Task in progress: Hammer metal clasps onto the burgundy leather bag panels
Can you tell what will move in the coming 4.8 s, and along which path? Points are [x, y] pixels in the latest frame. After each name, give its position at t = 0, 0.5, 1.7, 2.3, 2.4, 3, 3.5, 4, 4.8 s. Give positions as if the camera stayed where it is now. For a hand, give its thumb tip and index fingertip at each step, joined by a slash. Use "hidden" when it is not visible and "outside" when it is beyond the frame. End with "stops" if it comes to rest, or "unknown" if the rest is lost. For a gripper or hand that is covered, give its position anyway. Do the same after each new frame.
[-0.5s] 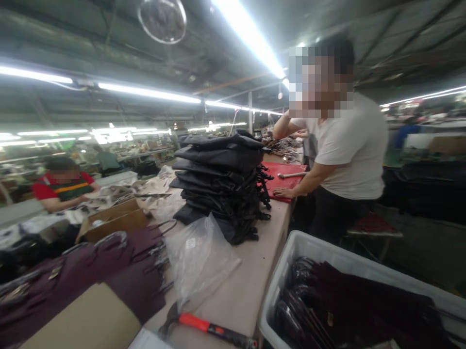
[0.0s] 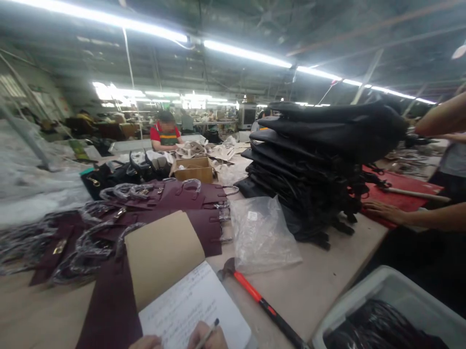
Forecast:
black ballpoint pen: hidden [195, 346] [189, 348] outside outside [187, 348] stops

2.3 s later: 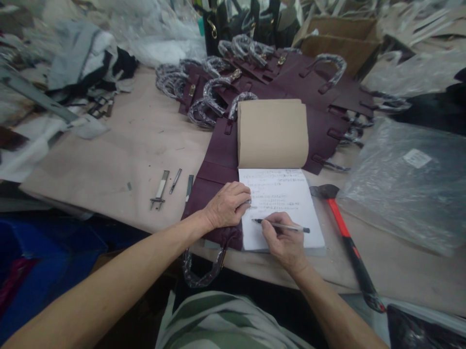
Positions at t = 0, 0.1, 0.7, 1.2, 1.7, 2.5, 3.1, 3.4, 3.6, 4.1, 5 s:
black ballpoint pen: [282, 225] [282, 225] [283, 225] [286, 224] [286, 225] [285, 224] [292, 226] [292, 223] [290, 226] [286, 227] [286, 226]

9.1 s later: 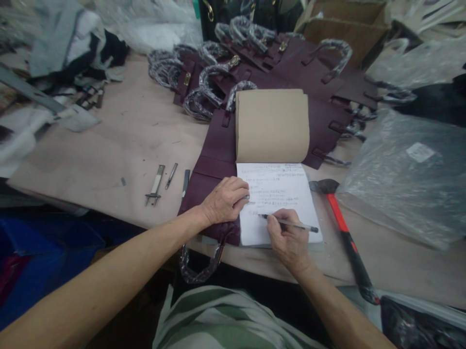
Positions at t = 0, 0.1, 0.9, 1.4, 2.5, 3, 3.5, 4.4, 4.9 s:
black ballpoint pen: [289, 223] [287, 221] [292, 219] [295, 218] [292, 218] [293, 214] [291, 220] stops
left hand: [245, 198]/[246, 198] [245, 198]/[246, 198] [249, 202]/[252, 201] [248, 201]/[253, 204] [246, 200]/[248, 200] stops

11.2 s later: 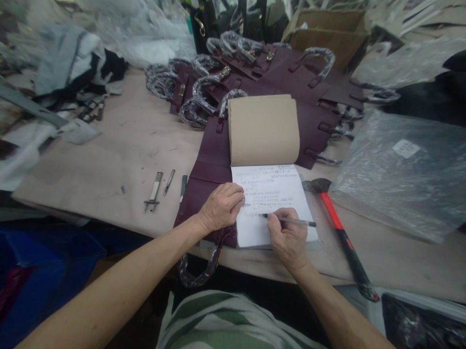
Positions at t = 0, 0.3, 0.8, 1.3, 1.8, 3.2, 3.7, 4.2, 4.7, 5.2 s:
black ballpoint pen: [288, 219] [288, 220] [296, 219] [291, 220] [292, 219] [295, 221] [294, 221] [294, 220] [294, 219] [301, 221]
right hand: [272, 214]/[274, 220] [273, 215]/[274, 222] [279, 213]/[279, 220] [274, 215]/[276, 220] [275, 214]/[276, 220] [278, 215]/[279, 220] [278, 214]/[279, 219] [277, 214]/[279, 220] [278, 214]/[279, 219] [282, 214]/[283, 221]

